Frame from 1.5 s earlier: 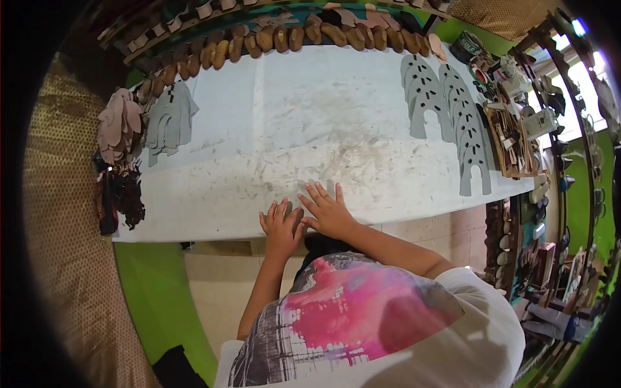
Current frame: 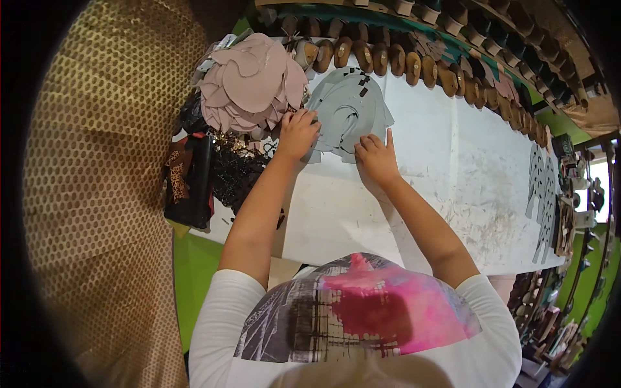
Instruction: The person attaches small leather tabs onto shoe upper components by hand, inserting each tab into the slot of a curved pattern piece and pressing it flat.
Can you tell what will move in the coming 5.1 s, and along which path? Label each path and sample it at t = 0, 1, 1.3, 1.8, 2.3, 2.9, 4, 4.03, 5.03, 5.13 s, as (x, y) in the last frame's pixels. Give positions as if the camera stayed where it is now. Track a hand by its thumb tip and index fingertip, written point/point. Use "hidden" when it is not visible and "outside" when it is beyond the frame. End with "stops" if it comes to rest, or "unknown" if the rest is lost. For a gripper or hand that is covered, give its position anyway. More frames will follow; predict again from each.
grey U-shaped shoe upper piece: (351, 99) (335, 192) (335, 192) (333, 190) (333, 190) (333, 190) (333, 190) (333, 190) (337, 188) (338, 189)
small dark brown leather tab: hidden hidden hidden hidden hidden (287, 193) (352, 212) (353, 207) (341, 190) (343, 190)
left hand: (315, 134)/(318, 125) (325, 240)/(322, 238) (338, 229)/(331, 209) (336, 218)/(316, 194) (267, 197)/(265, 185) (285, 201)/(284, 195) (344, 217)/(338, 213) (341, 213)/(334, 207) (336, 194)/(329, 187) (337, 193)/(330, 188)
right hand: (360, 155)/(358, 143) (377, 220)/(376, 217) (356, 222)/(357, 203) (345, 212)/(352, 183) unknown

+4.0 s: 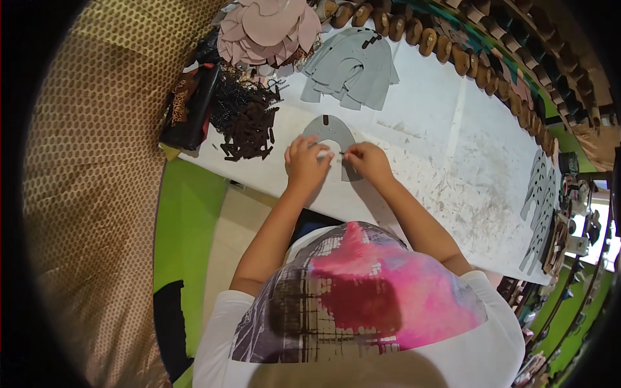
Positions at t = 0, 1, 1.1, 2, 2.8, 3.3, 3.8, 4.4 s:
grey U-shaped shoe upper piece: (327, 132) (331, 132) (332, 133) (336, 142) (334, 133) (331, 129) stops
small dark brown leather tab: (343, 153) (335, 135) (337, 136) hidden (340, 138) stops
left hand: (331, 158)/(326, 151) (330, 140)/(324, 134) (331, 140)/(326, 135) (334, 139)/(333, 136) (330, 136)/(325, 136) (336, 123)/(325, 128) (329, 136)/(321, 130) (326, 132)/(320, 121)
right hand: (345, 161)/(346, 157) (334, 151)/(338, 139) (333, 152)/(339, 139) (341, 161)/(345, 153) (340, 158)/(343, 142) (340, 157)/(342, 139) unknown

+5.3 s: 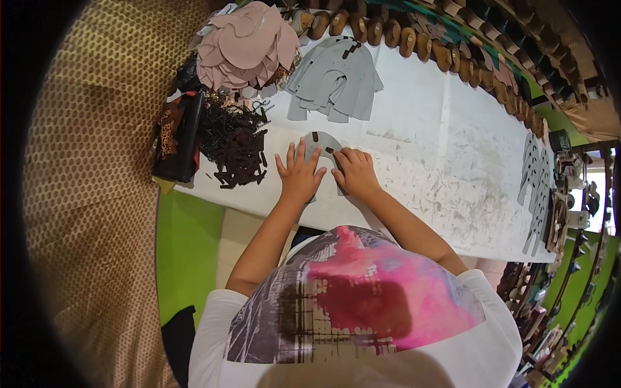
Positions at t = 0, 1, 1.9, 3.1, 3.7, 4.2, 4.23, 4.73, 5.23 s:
small dark brown leather tab: hidden hidden hidden hidden hidden hidden hidden (265, 152) (306, 151)
left hand: (323, 170)/(319, 149) (326, 187)/(307, 163) (320, 189)/(299, 168) unknown
right hand: (335, 173)/(334, 152) (337, 183)/(344, 156) (353, 184)/(353, 171) (318, 157)/(323, 131) (349, 183)/(350, 159) unknown

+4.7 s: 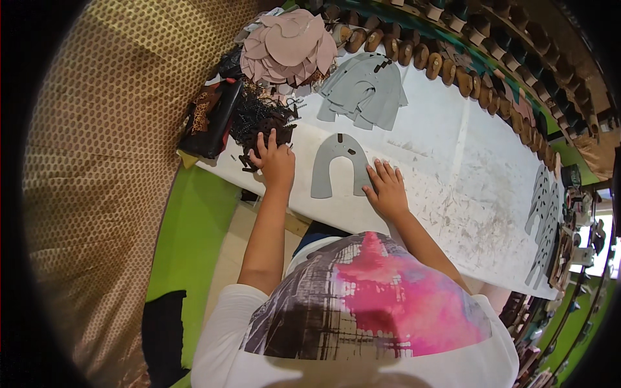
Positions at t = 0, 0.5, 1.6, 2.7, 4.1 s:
small dark brown leather tab: (290, 146) (329, 152) stops
left hand: (289, 152)/(287, 150) (324, 156)/(322, 159) (328, 158)/(324, 156) (331, 165)/(330, 154) (336, 172)/(328, 152)

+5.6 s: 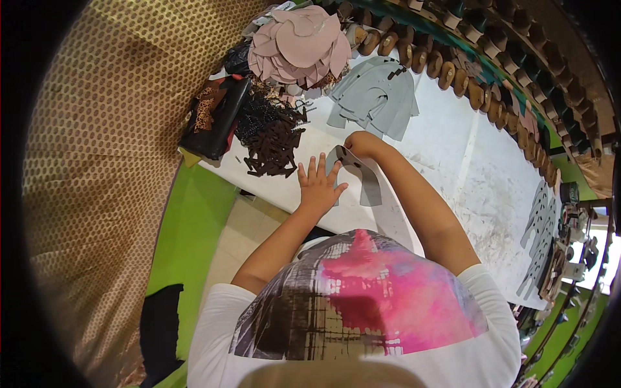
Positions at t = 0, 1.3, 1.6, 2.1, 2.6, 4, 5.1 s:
left hand: (345, 184)/(338, 161) (344, 184)/(338, 160) (345, 184)/(339, 161) (344, 184)/(332, 160) (345, 183)/(336, 160) (343, 181)/(336, 155) (341, 199)/(323, 175)
right hand: (348, 151)/(345, 149) (339, 157)/(353, 155) (342, 157)/(350, 151) (358, 150)/(359, 146) (346, 174)/(348, 156) (361, 176)/(362, 159) (365, 202)/(378, 178)

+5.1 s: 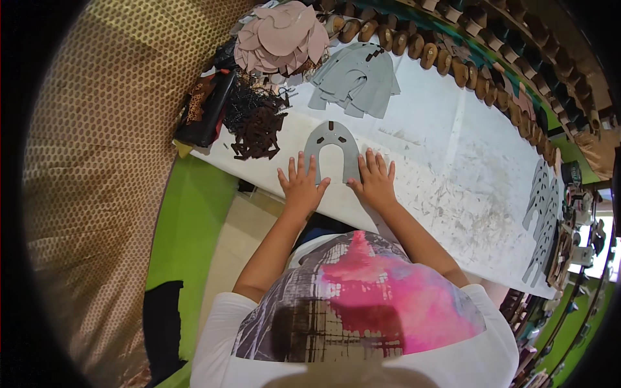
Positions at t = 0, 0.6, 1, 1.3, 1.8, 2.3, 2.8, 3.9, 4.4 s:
left hand: (326, 181)/(308, 157) (326, 166)/(316, 143) (323, 167)/(315, 144) (325, 167)/(317, 144) (327, 167)/(323, 143) (326, 167)/(323, 142) (326, 167)/(324, 142) (327, 167)/(323, 141) (320, 158)/(304, 134)
right hand: (351, 182)/(363, 158) (325, 160)/(326, 140) (323, 160)/(323, 142) (326, 158)/(329, 141) (332, 153)/(330, 140) (333, 144)/(332, 130) (330, 142)/(335, 134) (351, 138)/(351, 130) (352, 154)/(360, 138)

